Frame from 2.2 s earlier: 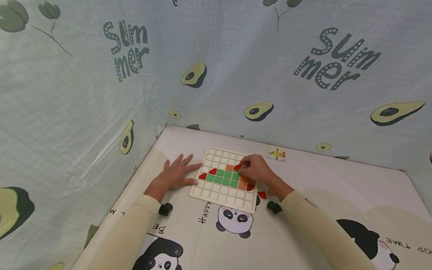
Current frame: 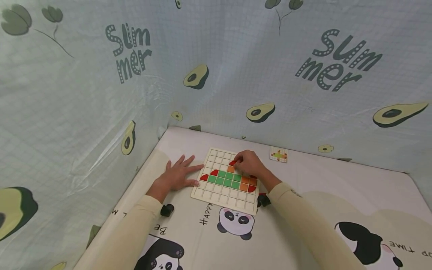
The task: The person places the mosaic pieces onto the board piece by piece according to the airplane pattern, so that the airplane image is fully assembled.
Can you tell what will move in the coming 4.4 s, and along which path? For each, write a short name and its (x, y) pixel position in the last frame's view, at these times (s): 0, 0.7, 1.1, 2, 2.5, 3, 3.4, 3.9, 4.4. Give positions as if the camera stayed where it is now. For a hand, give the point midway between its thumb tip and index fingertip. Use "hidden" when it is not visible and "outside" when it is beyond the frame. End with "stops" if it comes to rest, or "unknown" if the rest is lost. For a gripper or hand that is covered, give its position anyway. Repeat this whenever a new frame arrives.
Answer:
orange square mosaic piece: hidden hidden hidden (275, 193) (275, 193) (276, 193) (276, 192) (275, 193) (261, 193)
right hand: (232, 163) (232, 164) (232, 164) (244, 166) (260, 190) (262, 199) (271, 192) (274, 196) (261, 196)

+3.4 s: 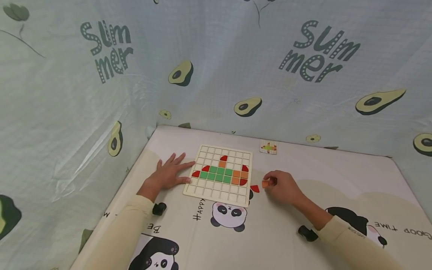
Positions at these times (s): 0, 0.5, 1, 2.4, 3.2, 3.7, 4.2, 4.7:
orange square mosaic piece: (266, 184) (265, 185) (252, 186) (219, 188) stops
right hand: (262, 185) (264, 188) (252, 189) (219, 190) (216, 187) (216, 186) (219, 185) (250, 187)

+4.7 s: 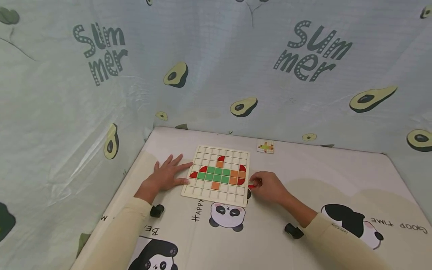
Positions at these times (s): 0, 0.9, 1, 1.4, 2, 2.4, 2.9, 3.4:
red quarter-circle mosaic piece: (252, 187) (252, 190) (252, 191) (250, 192) (245, 194) (238, 196) (229, 198) hidden
right hand: (248, 187) (251, 193) (250, 193) (249, 195) (242, 198) (236, 200) (228, 200) unknown

